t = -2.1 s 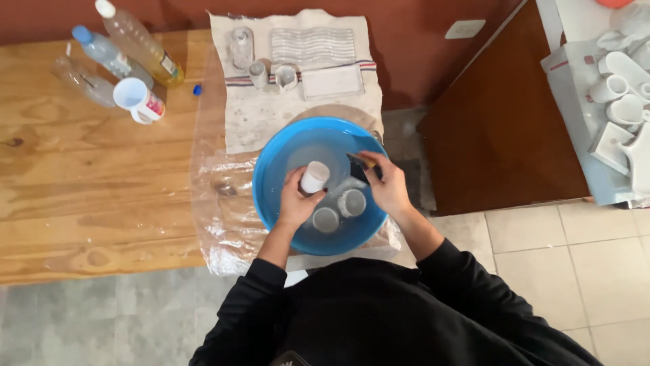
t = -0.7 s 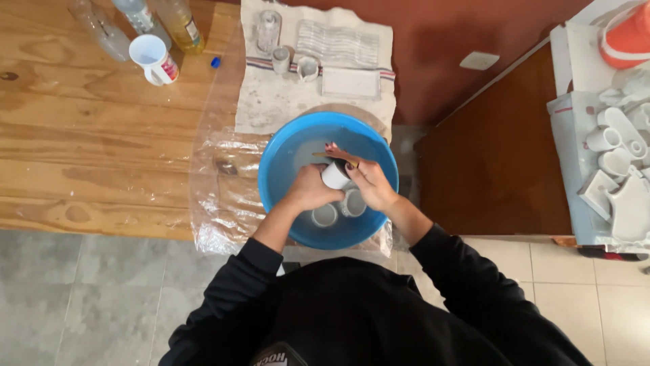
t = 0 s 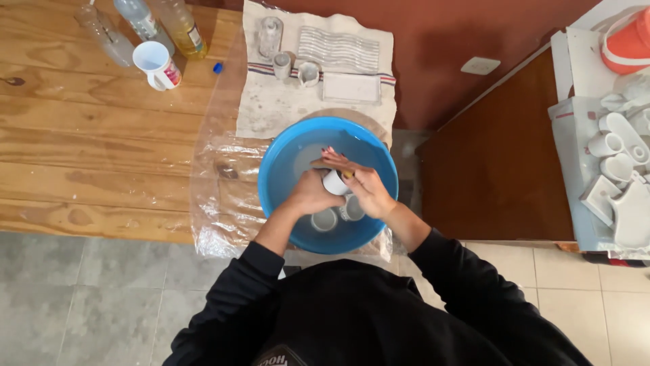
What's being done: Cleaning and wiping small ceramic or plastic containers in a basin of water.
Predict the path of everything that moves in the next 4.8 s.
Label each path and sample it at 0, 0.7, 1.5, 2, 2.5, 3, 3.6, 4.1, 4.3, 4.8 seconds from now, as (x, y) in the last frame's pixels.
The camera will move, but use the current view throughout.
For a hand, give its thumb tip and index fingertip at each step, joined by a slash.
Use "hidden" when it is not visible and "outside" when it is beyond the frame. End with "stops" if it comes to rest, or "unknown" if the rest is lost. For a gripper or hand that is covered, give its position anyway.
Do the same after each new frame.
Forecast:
black sandpaper sheet with yellow backing: (337, 169) (330, 166) (353, 163) (348, 176) (344, 172) (350, 174) (349, 180) (348, 179) (348, 173) (347, 173)
left hand: (344, 198)/(340, 175) (340, 192)/(330, 174) (333, 184)/(319, 167) (330, 187)/(320, 164) (332, 192)/(324, 167) (336, 192)/(327, 169) stops
right hand: (343, 174)/(324, 162) (341, 169)/(325, 155) (368, 150)/(357, 155) (357, 167)/(343, 156) (346, 166)/(337, 154) (351, 167)/(339, 158) stops

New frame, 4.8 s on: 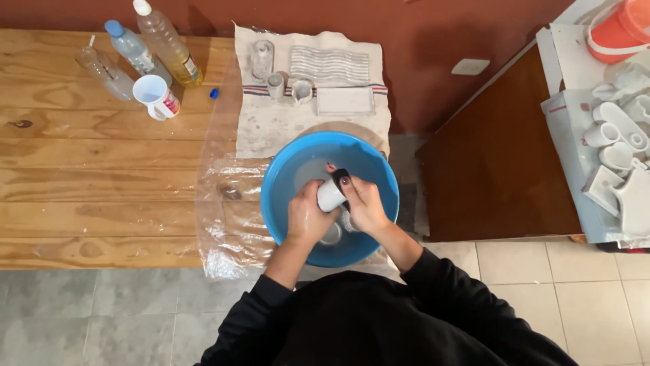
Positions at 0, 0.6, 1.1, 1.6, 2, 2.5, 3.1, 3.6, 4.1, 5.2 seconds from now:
black sandpaper sheet with yellow backing: (341, 185) (347, 189) (346, 186) (348, 197) (347, 197) (345, 201) (342, 202) (346, 197) (344, 184) (353, 192)
right hand: (344, 180)/(331, 173) (352, 177)/(332, 173) (348, 173)/(328, 170) (353, 179)/(335, 174) (353, 180)/(335, 174) (353, 188)/(337, 180) (350, 188)/(334, 183) (349, 182)/(330, 175) (346, 175)/(326, 171) (363, 179)/(348, 169)

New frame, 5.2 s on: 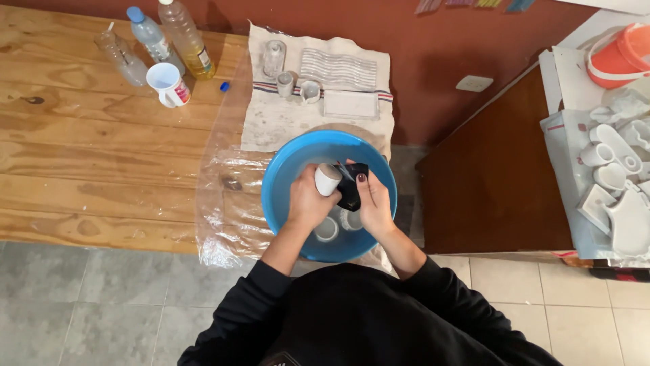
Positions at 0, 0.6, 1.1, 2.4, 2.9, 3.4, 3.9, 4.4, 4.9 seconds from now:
left hand: (337, 190)/(324, 171) (339, 192)/(327, 169) (337, 191)/(323, 170) (336, 192)/(321, 169) (338, 197)/(325, 175) (343, 197)/(333, 176) (343, 201)/(336, 181) (340, 194)/(331, 171) (340, 197)/(328, 172)
right hand: (361, 174)/(347, 163) (355, 178)/(349, 167) (353, 176)/(348, 165) (353, 178)/(351, 164) (353, 180)/(351, 168) (354, 178)/(343, 169) (353, 181)/(341, 174) (350, 173)/(341, 167) (347, 177)/(335, 167)

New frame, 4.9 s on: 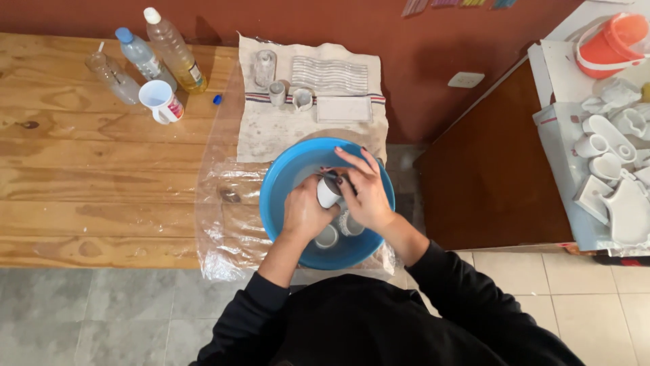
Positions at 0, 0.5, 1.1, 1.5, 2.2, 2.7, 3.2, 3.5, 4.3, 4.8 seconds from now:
black sandpaper sheet with yellow backing: (340, 182) (340, 184) (334, 184) (333, 183) (336, 191) (339, 189) (342, 191) (342, 193) (371, 192) (337, 181)
left hand: (336, 205)/(323, 181) (334, 203)/(322, 179) (316, 195)/(316, 168) (316, 191)/(317, 167) (318, 194)/(317, 170) (329, 203)/(323, 180) (335, 205)/(327, 185) (333, 205)/(324, 184) (335, 204)/(323, 178) (337, 207)/(324, 185)
right hand: (342, 185)/(329, 176) (341, 183)/(329, 176) (340, 187)/(330, 167) (338, 187)/(328, 168) (341, 187)/(328, 170) (344, 193)/(330, 178) (346, 194)/(333, 180) (347, 196)/(334, 183) (378, 185)/(373, 174) (346, 191)/(340, 181)

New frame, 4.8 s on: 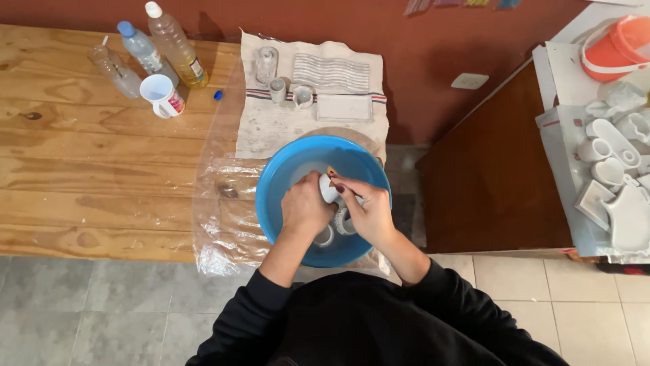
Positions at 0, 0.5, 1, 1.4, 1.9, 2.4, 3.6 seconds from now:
small white cylindrical ceramic cup: (328, 188) (323, 190) (306, 183) (307, 184) (310, 191) stops
black sandpaper sheet with yellow backing: (334, 177) (351, 182) (336, 185) (332, 185) (327, 196) (324, 199) (323, 193)
left hand: (334, 203)/(321, 181) (330, 204)/(317, 182) (321, 198)/(319, 179) (319, 199)/(314, 176) (322, 209)/(314, 190) (315, 212)/(309, 196) (320, 214)/(313, 196)
right hand: (342, 187)/(337, 177) (360, 163)/(357, 154) (342, 187)/(337, 176) (342, 181)/(335, 176) (319, 197)/(307, 179) (319, 196)/(303, 180) (320, 192)/(307, 180)

